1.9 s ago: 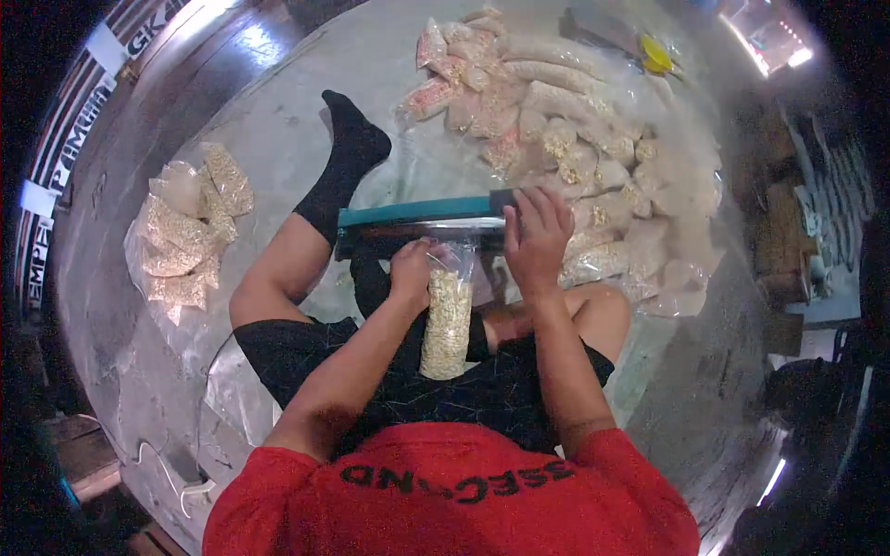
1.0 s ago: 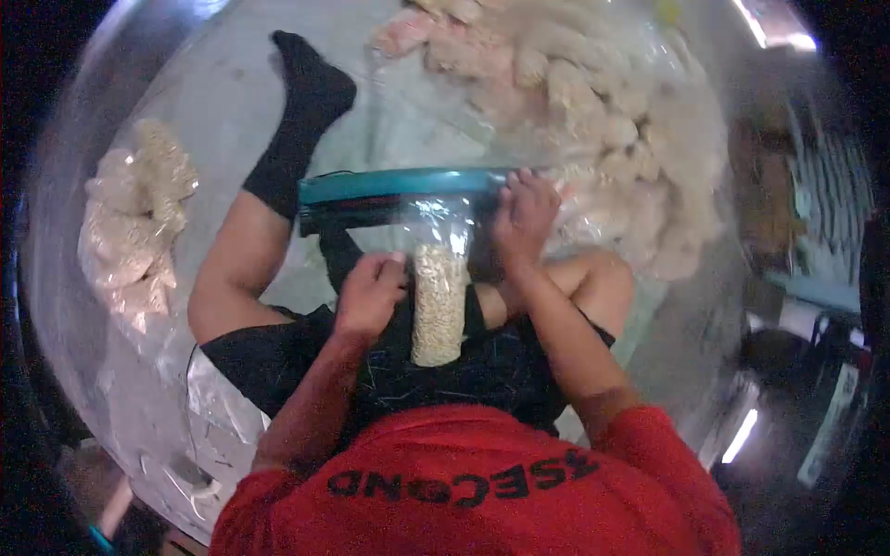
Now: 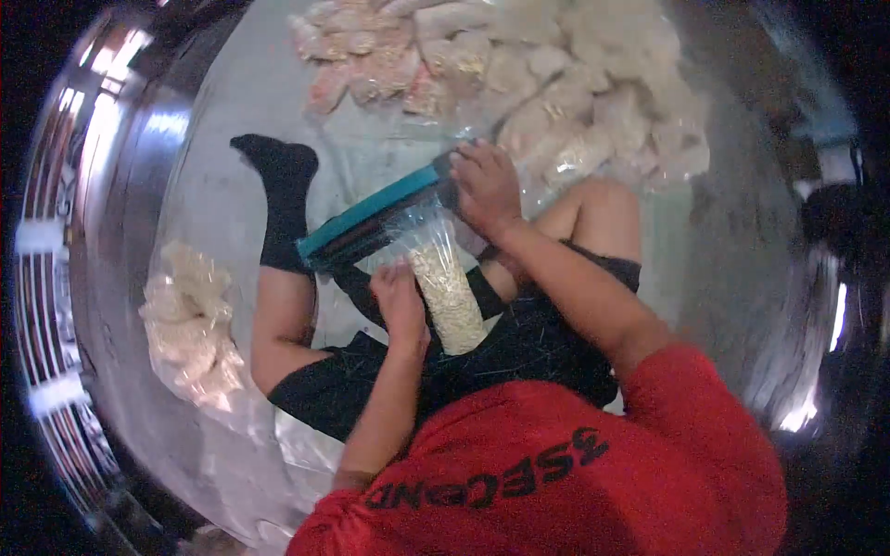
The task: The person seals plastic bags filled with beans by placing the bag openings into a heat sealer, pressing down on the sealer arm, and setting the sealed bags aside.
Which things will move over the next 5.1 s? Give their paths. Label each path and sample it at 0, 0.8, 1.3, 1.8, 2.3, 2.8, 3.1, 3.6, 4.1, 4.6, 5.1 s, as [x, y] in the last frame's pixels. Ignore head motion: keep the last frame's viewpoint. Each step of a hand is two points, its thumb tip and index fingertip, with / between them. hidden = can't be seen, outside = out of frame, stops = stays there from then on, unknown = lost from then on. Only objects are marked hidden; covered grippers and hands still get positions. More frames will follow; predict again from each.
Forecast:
clear bag of beans: [445, 292] [468, 276] [437, 331] [402, 294] [196, 261] stops
clear bag of beans: hidden hidden hidden hidden hidden [646, 160] [473, 338] [444, 331] [445, 315] [444, 294] [445, 291]
left hand: [393, 270]/[392, 263] [422, 263]/[437, 258] [348, 349]/[370, 327] [313, 329]/[297, 310] [199, 315]/[192, 308] [547, 283]/[527, 241] [505, 361]/[480, 317] [397, 283]/[398, 277] [387, 253]/[393, 249] [384, 220]/[389, 220] [386, 220]/[398, 209]
right hand: [456, 178]/[454, 160] [468, 331]/[462, 281] [426, 404]/[426, 393] [487, 362]/[481, 353] [648, 88]/[666, 84] [690, 145]/[695, 111] [487, 302]/[492, 293] [447, 252]/[450, 252] [451, 204]/[451, 209] [438, 198]/[439, 208] [422, 191]/[433, 199]

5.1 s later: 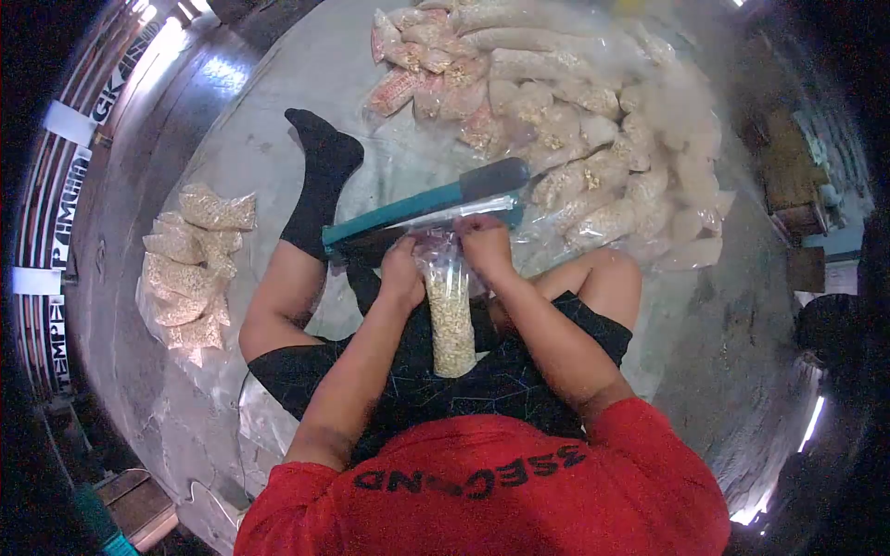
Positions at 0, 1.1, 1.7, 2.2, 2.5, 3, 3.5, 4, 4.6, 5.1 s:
clear bag of beans: [451, 314] [450, 311] [449, 315] [452, 312] [455, 309] [462, 305] [419, 338] [285, 289] [237, 168] [237, 168]
clear bag of beans: hidden hidden hidden hidden hidden hidden hidden hidden [680, 152] [441, 362]
left hand: [414, 233]/[428, 226] [411, 233]/[432, 230] [390, 283]/[409, 281] [418, 236]/[433, 241] [424, 236]/[435, 241] [426, 233]/[439, 234] [336, 307]/[368, 292] [218, 291]/[232, 262] [441, 319]/[419, 293] [462, 385]/[432, 339]
right hand: [456, 217]/[463, 227] [483, 200]/[488, 190] [484, 205]/[486, 194] [480, 207]/[483, 197] [482, 207]/[486, 196] [467, 208]/[468, 178] [444, 397]/[436, 354] [553, 264]/[549, 254] [667, 179]/[674, 172] [476, 345]/[483, 340]

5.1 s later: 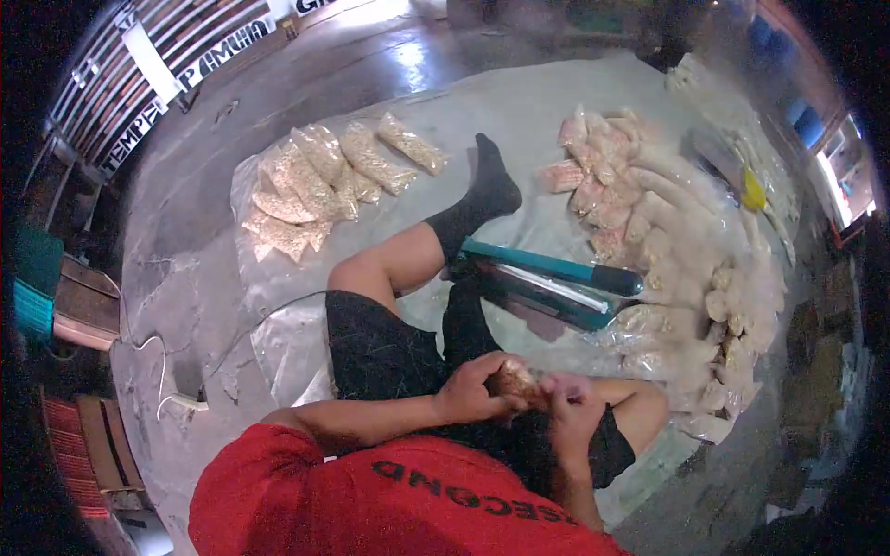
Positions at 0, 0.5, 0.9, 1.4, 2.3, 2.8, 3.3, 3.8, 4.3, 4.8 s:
clear bag of beans: [519, 381] [526, 399] [532, 407] [519, 390] [528, 367] [524, 361] stops
left hand: [524, 407]/[522, 361] [525, 394]/[526, 382] [528, 395]/[526, 386] [521, 370]/[520, 363] [540, 286]/[536, 289] [536, 292]/[545, 297] [532, 288]/[542, 295] [533, 287]/[542, 294] [531, 289]/[541, 296] [498, 315]/[507, 317]
right hand: [554, 381]/[559, 381] [557, 403]/[561, 394] [551, 416]/[562, 411] [550, 392]/[557, 385] [584, 307]/[578, 310] [569, 295]/[568, 303] [595, 297]/[591, 304] [610, 294]/[625, 284] [598, 306]/[609, 299] [597, 304]/[605, 300]

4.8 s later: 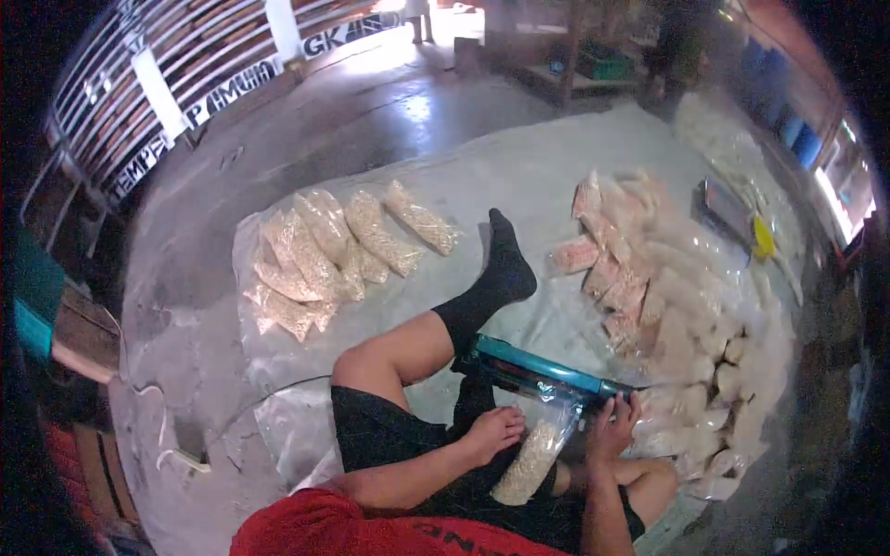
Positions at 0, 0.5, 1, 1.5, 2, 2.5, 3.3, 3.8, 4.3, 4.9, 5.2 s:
clear bag of beans: [531, 456] [538, 454] [565, 449] [567, 453] [520, 428] [410, 329] [410, 223] stops
clear bag of beans: hidden hidden hidden hidden hidden hidden [648, 474] [541, 484] [542, 469] [536, 454] [535, 454]
left hand: [511, 413]/[520, 412] [524, 406]/[530, 413] [559, 396]/[563, 407] [566, 408]/[573, 411] [439, 409]/[475, 411] [400, 291]/[407, 283] [594, 500]/[604, 465] [548, 458]/[547, 449] [559, 404]/[555, 406] [551, 389]/[561, 394] [550, 386]/[560, 392]
right hand: [612, 402]/[620, 395] [609, 405]/[620, 396] [604, 406]/[618, 397] [599, 421]/[621, 406] [502, 497]/[506, 487] [555, 500]/[550, 490] [699, 481]/[702, 469] [582, 459]/[581, 454] [597, 416]/[588, 419] [585, 393]/[579, 400] [587, 389]/[584, 397]

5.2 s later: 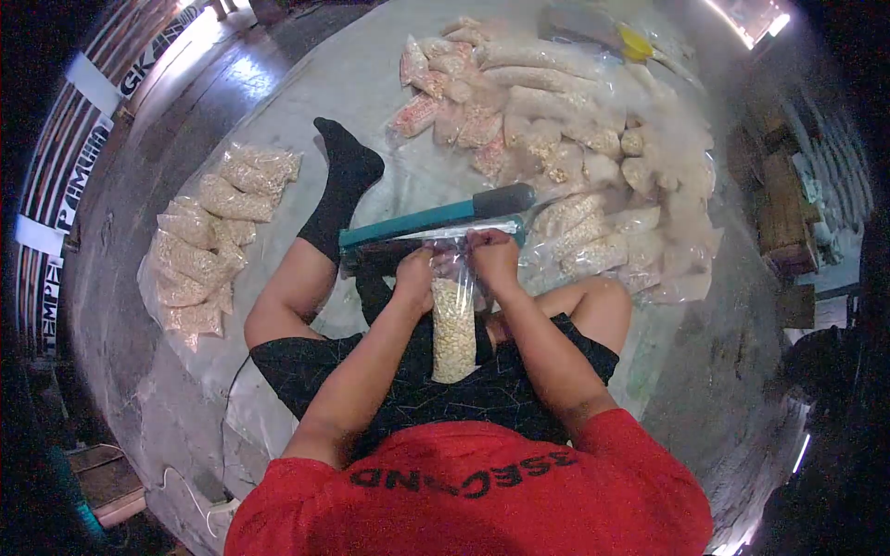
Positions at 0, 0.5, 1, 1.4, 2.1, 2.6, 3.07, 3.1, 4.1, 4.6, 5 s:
clear bag of beans: [453, 320] [452, 318] [453, 319] [453, 319] [448, 323] [448, 329] [451, 324] [451, 323] [411, 325] [457, 352] [382, 278]
left hand: [430, 246]/[444, 246] [429, 247]/[444, 250] [425, 246]/[444, 248] [425, 245]/[445, 248] [410, 283]/[427, 290] [414, 286]/[430, 289] [431, 284]/[445, 287] [431, 284]/[445, 287] [387, 319]/[391, 297] [367, 316]/[382, 312] [288, 275]/[283, 261]
right hand: [472, 231]/[475, 241] [512, 220]/[520, 219] [498, 220]/[506, 205] [498, 225]/[504, 214] [501, 237]/[507, 225] [499, 234]/[502, 224] [497, 231]/[502, 221] [497, 231]/[502, 220] [441, 387]/[440, 351] [467, 420]/[461, 404] [514, 322]/[514, 316]

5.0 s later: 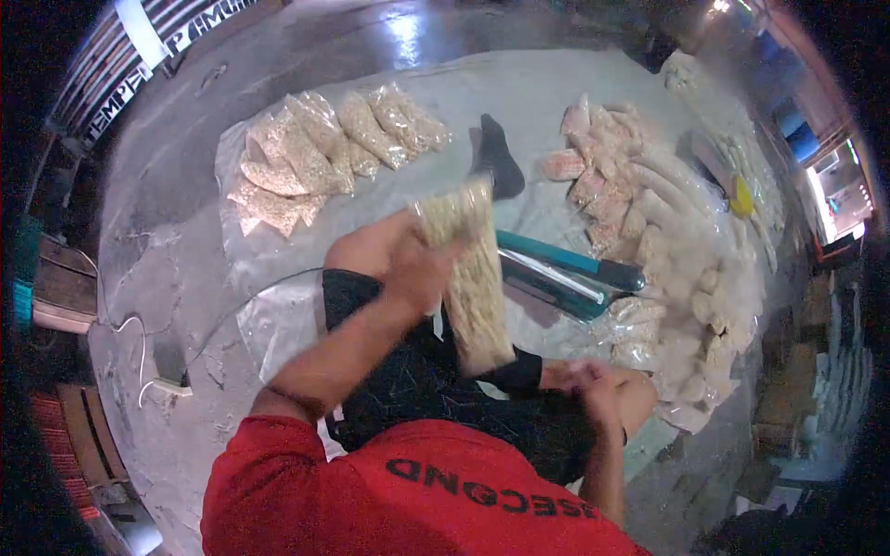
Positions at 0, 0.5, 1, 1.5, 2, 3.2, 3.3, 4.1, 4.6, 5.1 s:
clear bag of beans: [470, 278] [402, 121] stops
clear bag of beans: hidden [640, 309] [603, 375] [536, 363] [541, 350] [519, 344] stops
left hand: [473, 230]/[466, 216] [491, 223]/[486, 209] [570, 407]/[582, 351] [547, 324]/[543, 317] [556, 280]/[551, 283] [534, 273]/[535, 276] [535, 276]/[535, 278] [532, 269]/[534, 273] [533, 272]/[539, 280] [527, 272]/[532, 277]
right hand: [577, 370]/[577, 366] [634, 322]/[638, 316] [630, 361]/[643, 359] [592, 341]/[582, 336] [594, 302]/[584, 302] [571, 291]/[569, 289] [568, 292]/[568, 288] [564, 286]/[560, 289] [565, 286]/[559, 293] [593, 296]/[590, 296]

